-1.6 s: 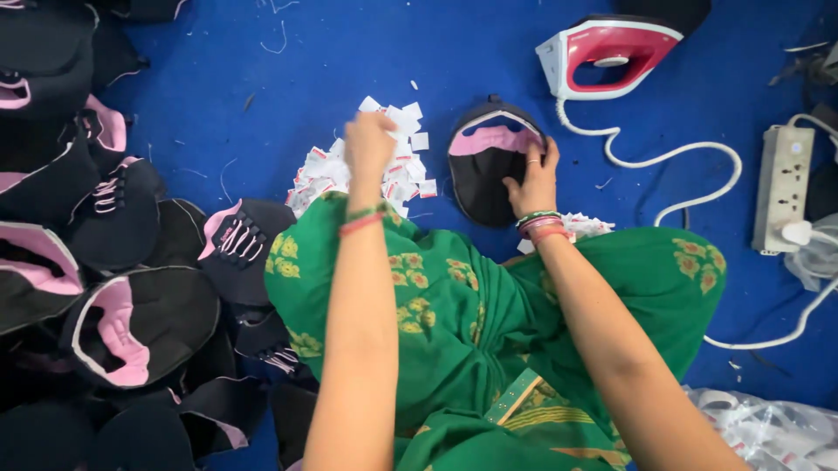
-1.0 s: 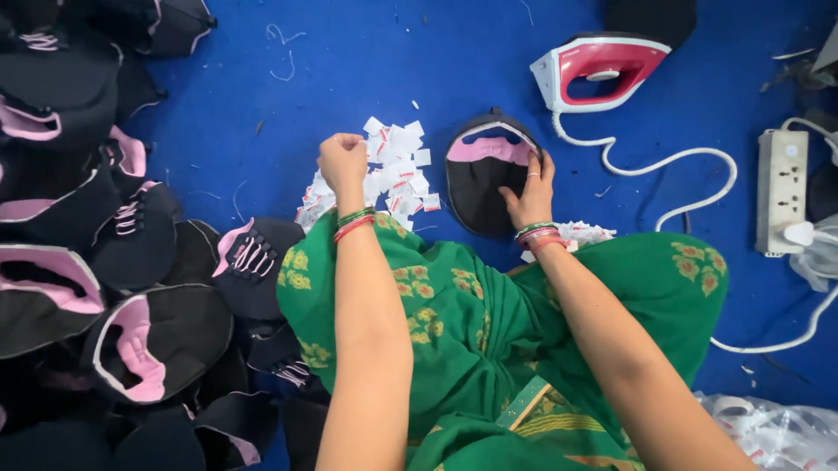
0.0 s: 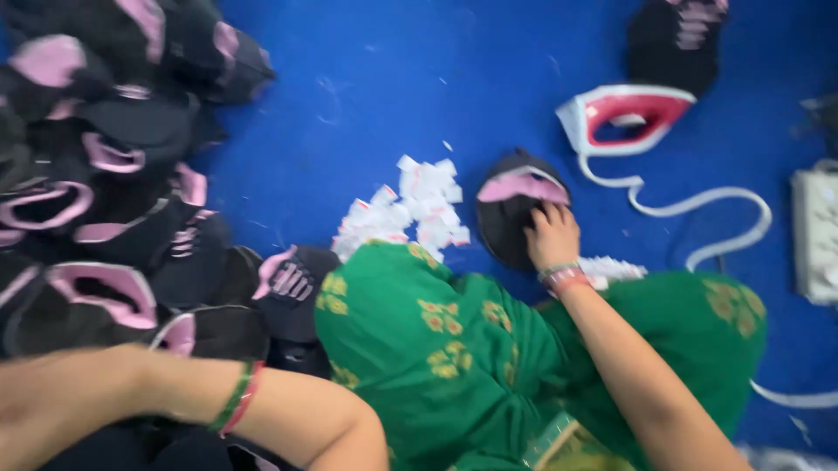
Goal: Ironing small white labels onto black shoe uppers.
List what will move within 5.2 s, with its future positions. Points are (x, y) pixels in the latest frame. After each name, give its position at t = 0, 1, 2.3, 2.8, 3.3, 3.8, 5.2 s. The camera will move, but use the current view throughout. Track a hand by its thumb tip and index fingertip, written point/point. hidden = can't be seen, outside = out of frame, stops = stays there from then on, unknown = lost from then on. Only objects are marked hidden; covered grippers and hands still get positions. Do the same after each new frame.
red and white electric iron: (625, 120) (625, 120) (625, 120) (625, 120) (625, 120) (646, 107) (594, 213)
black shoe upper with pink lining: (521, 209) (526, 203) (525, 196) (523, 194) (527, 198) stops
left hand: (20, 322)/(17, 332) (517, 186)/(516, 182) (521, 225)/(521, 190) (519, 225)/(519, 189) (515, 223)/(520, 190) (520, 218)/(523, 187) (526, 217)/(528, 183)
right hand: (527, 232)/(534, 210) (530, 236)/(541, 199) (530, 235)/(530, 191) (529, 231)/(528, 189) (630, 149)/(643, 149) (670, 89)/(692, 73) (551, 193)/(567, 172)

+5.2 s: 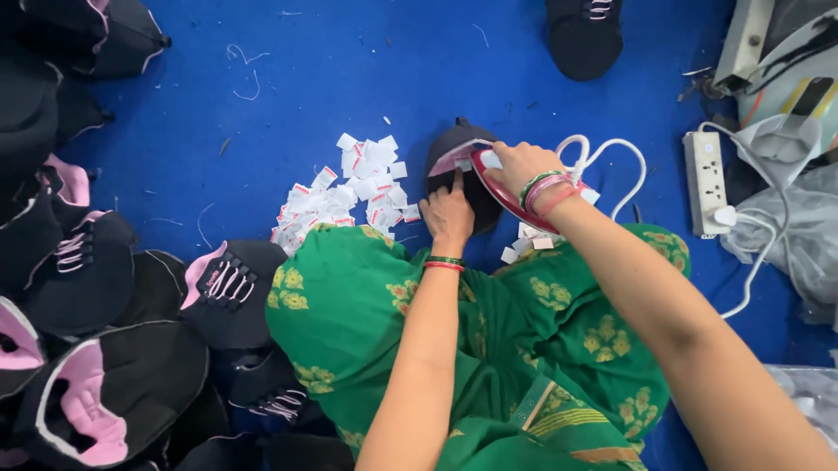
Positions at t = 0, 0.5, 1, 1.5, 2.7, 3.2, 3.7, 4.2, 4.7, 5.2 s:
red and white electric iron: (526, 187) (517, 188) (518, 186) (513, 195) (527, 186) (503, 192) (498, 187) (507, 189) (493, 174) (514, 174)
black shoe upper with pink lining: (462, 177) (465, 177) (469, 176) (471, 179) (465, 176) (465, 176) (465, 173) (464, 167) (456, 163) (366, 169)
left hand: (459, 200)/(458, 166) (450, 195)/(445, 183) (444, 196)/(436, 169) (451, 198)/(439, 164) (445, 193)/(430, 163) (443, 191)/(434, 163) (443, 192)/(431, 162) (445, 190)/(432, 158) (435, 176)/(425, 144) (370, 93)/(366, 87)
right hand: (485, 172)/(496, 151) (484, 186)/(490, 158) (487, 183)/(491, 152) (481, 194)/(483, 166) (481, 184)/(490, 157) (477, 172)/(491, 150) (468, 174)/(478, 154) (477, 186)/(488, 163) (469, 159)/(476, 149) (507, 133)/(510, 141)

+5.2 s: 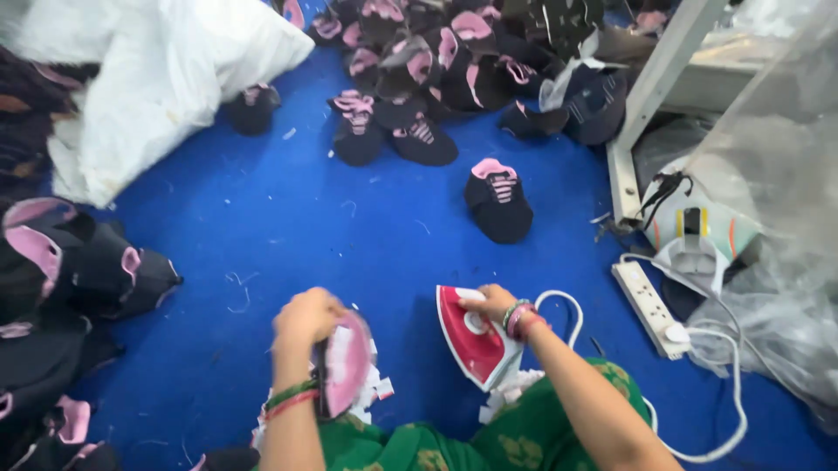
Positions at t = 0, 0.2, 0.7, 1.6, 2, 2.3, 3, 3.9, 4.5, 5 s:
red and white electric iron: (477, 335) (467, 321) (505, 276) (500, 294) stops
black shoe upper with pink lining: (340, 362) (429, 105) hidden hidden hidden hidden hidden hidden hidden hidden
black shoe upper with pink lining: outside outside outside outside (407, 362) (442, 342) (445, 367) (443, 359) (444, 361) (451, 359)
black shoe upper with pink lining: hidden hidden hidden outside (274, 410) stops
small white label: hidden hidden hidden hidden hidden hidden hidden hidden (274, 386) (422, 369)
left hand: (335, 303)/(334, 298) (383, 179)/(379, 155) outside outside (401, 378)/(410, 355) (416, 386)/(399, 351) (417, 390)/(416, 362) (359, 374)/(353, 367) (270, 390)/(265, 388) (410, 365)/(412, 359)
right hand: (460, 302)/(468, 306) (471, 284)/(469, 297) (541, 267)/(525, 274) (447, 362)/(441, 345) (438, 389)/(430, 366) (461, 372)/(452, 356) (444, 386)/(442, 354) (445, 391)/(443, 351) (450, 382)/(442, 360) (458, 378)/(446, 361)

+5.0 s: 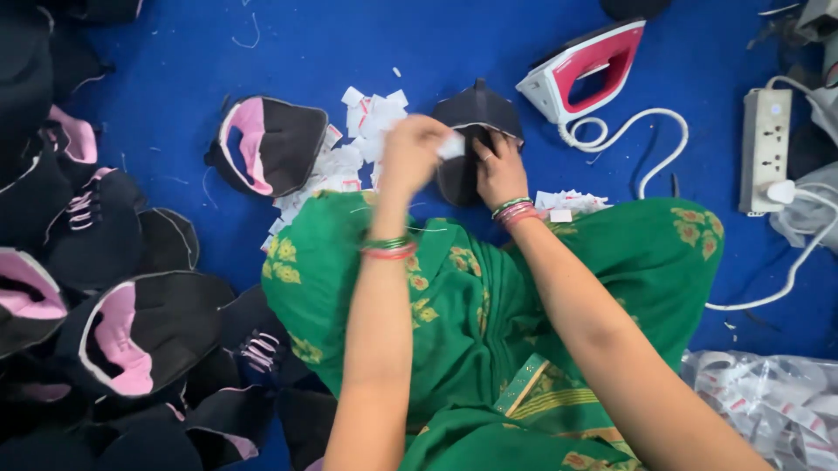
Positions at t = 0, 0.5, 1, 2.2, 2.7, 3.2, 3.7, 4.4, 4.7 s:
small white label: (450, 145) (462, 116) (368, 129) (491, 161) (474, 141) (472, 130) (478, 115) (475, 120) (473, 122)
left hand: (437, 136)/(441, 130) (454, 109)/(458, 105) (365, 130)/(367, 120) (471, 152)/(461, 124) (468, 136)/(471, 131) (463, 120)/(464, 121) (472, 104)/(471, 108) (475, 111)/(471, 112) (466, 120)/(466, 114)
right hand: (483, 163)/(475, 141) (490, 166)/(474, 143) (485, 160)/(466, 128) (501, 165)/(495, 166) (478, 145)/(475, 151) (494, 146)/(481, 120) (487, 153)/(476, 127) stops

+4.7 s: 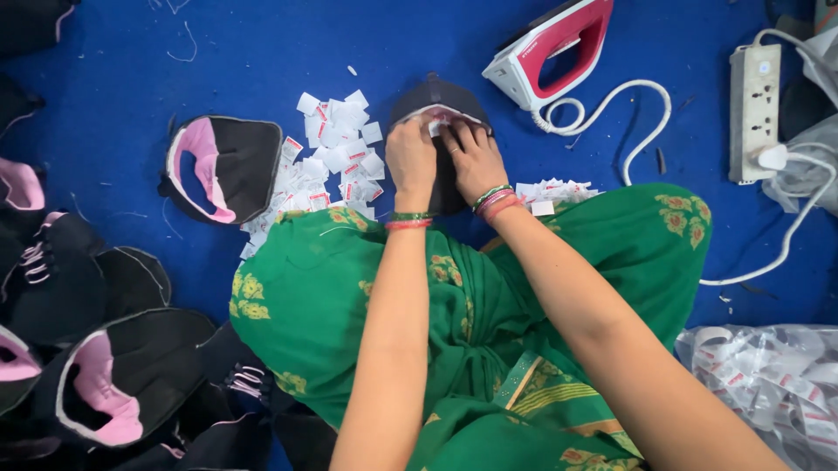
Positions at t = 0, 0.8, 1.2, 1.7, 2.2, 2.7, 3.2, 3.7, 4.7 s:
red and white electric iron: (551, 54) (551, 54) (551, 54) (554, 45) (529, 132) (517, 127) (525, 128) (515, 127) (514, 126)
black shoe upper with pink lining: (440, 137) (439, 133) (442, 140) (443, 139) (444, 135) (448, 131) (447, 130) (457, 132) (460, 125)
left hand: (427, 125)/(427, 119) (434, 153)/(428, 126) (436, 154)/(433, 127) (434, 152)/(431, 125) (435, 152)/(436, 120) (438, 154)/(434, 118) (439, 151)/(435, 118) (442, 156)/(435, 125) (435, 150)/(429, 129)
right hand: (458, 159)/(443, 126) (448, 152)/(437, 121) (593, 64)/(616, 53) (550, 11)/outside (476, 150)/(482, 113) (462, 137)/(467, 98) (469, 139)/(475, 104) (460, 131)/(468, 98) (470, 135)/(477, 108)

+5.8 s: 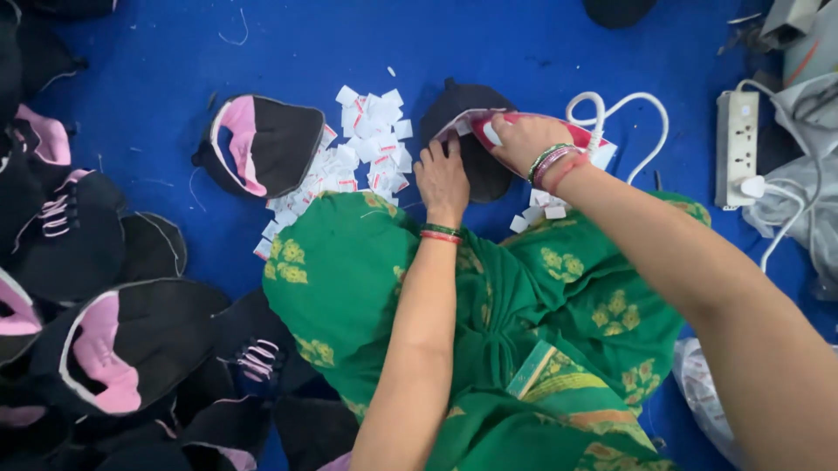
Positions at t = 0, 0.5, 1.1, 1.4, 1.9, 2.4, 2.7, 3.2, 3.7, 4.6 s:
red and white electric iron: (540, 145) (514, 141) (523, 141) (527, 142) (537, 138) (556, 147) (517, 133) (614, 154) (566, 28) (546, 87)
black shoe upper with pink lining: (467, 137) (470, 137) (471, 132) (473, 135) (479, 132) (487, 127) (485, 127) (416, 90) hidden hidden
black shoe upper with pink lining: (262, 145) (262, 145) (262, 145) (262, 145) (262, 145) (262, 145) (262, 145) (262, 145) (262, 145) (355, 91)
small white label: (462, 127) (462, 127) (462, 127) (462, 127) (462, 127) (462, 127) (443, 114) (401, 85) hidden hidden
left hand: (453, 163)/(451, 130) (455, 163)/(444, 125) (451, 156)/(444, 126) (453, 155)/(451, 122) (458, 140)/(462, 131) (459, 141)/(464, 124) (455, 148)/(456, 112) (385, 86)/(397, 66) unknown
right hand: (493, 145)/(501, 112) (482, 129)/(490, 97) (488, 147)/(493, 117) (493, 131)/(505, 103) (506, 130)/(518, 98) (515, 142)/(528, 112) (488, 120)/(504, 97) (577, 143)/(583, 108) outside/(591, 5) (575, 42)/(577, 28)

